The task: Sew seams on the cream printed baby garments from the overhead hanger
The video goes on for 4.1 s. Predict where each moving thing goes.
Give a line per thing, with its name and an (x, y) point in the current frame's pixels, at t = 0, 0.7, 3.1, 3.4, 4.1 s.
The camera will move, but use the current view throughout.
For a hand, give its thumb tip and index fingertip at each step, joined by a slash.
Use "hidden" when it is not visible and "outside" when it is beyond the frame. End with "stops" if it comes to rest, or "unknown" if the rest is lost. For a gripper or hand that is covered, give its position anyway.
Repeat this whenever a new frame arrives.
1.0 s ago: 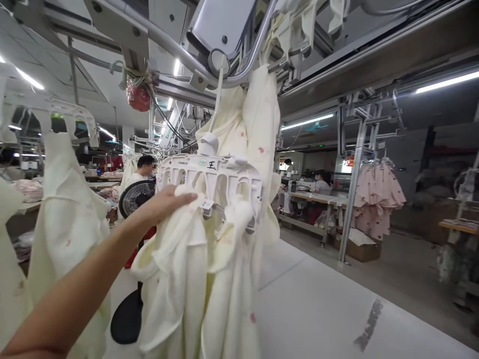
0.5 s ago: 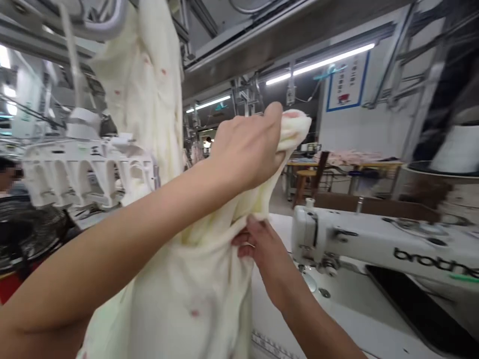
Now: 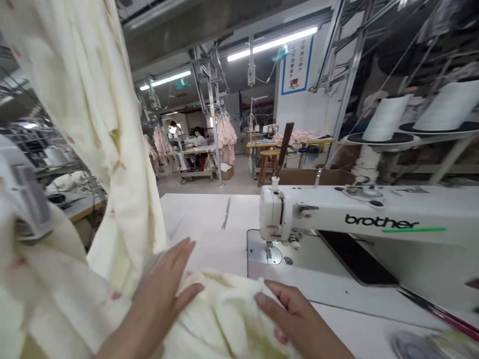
cream printed baby garment: (221, 319) (231, 338) hidden (281, 279) (271, 305)
left hand: (198, 279)/(198, 249) (281, 328)/(281, 340) unknown
right hand: (253, 288)/(258, 308) (294, 336)/(303, 350) unknown

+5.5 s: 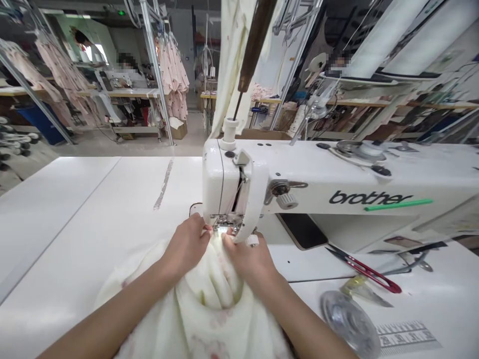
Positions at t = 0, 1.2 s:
cream printed baby garment: (210, 304) (210, 322)
left hand: (204, 232)/(209, 236) (207, 223)/(213, 219)

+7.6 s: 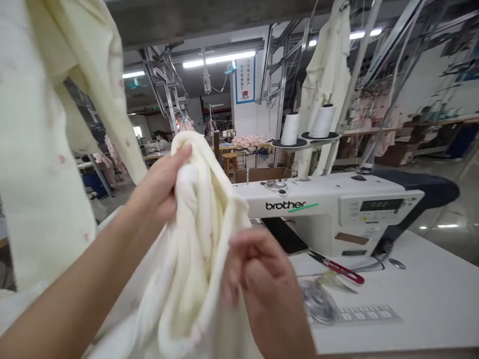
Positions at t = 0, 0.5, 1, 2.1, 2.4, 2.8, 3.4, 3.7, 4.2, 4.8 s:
cream printed baby garment: (195, 259) (137, 314) (155, 317) (193, 324) (198, 323) (203, 294) (207, 292) (213, 298) (222, 297) (221, 288)
left hand: (190, 157)/(197, 162) (90, 282)/(81, 270) unknown
right hand: (239, 257)/(231, 247) (201, 281)/(197, 284) (208, 271)/(202, 272) (209, 276)/(218, 286) (203, 283)/(211, 295) (196, 284)/(205, 282) (222, 251)/(223, 259) (227, 250)/(232, 256) (236, 248)/(233, 252) (236, 246)/(233, 252)

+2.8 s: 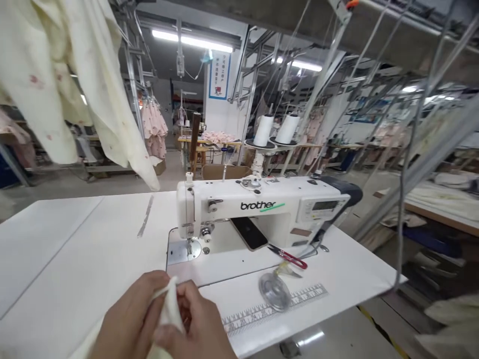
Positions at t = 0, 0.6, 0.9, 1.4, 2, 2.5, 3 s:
cream printed baby garment: (166, 324) (170, 316) (177, 316) (186, 311) (186, 299) (185, 305) (189, 298)
left hand: (156, 294)/(163, 283) (183, 261)/(179, 263) (184, 253)/(185, 260) (182, 251)/(187, 254) (180, 250)/(184, 251) (181, 247)/(183, 249) (182, 243)/(184, 244)
right hand: (159, 317)/(169, 305) (191, 259)/(192, 268) (195, 255)/(200, 261) (204, 251)/(201, 256) (204, 248)/(201, 254) (204, 246)/(201, 251) (200, 244)/(199, 249)

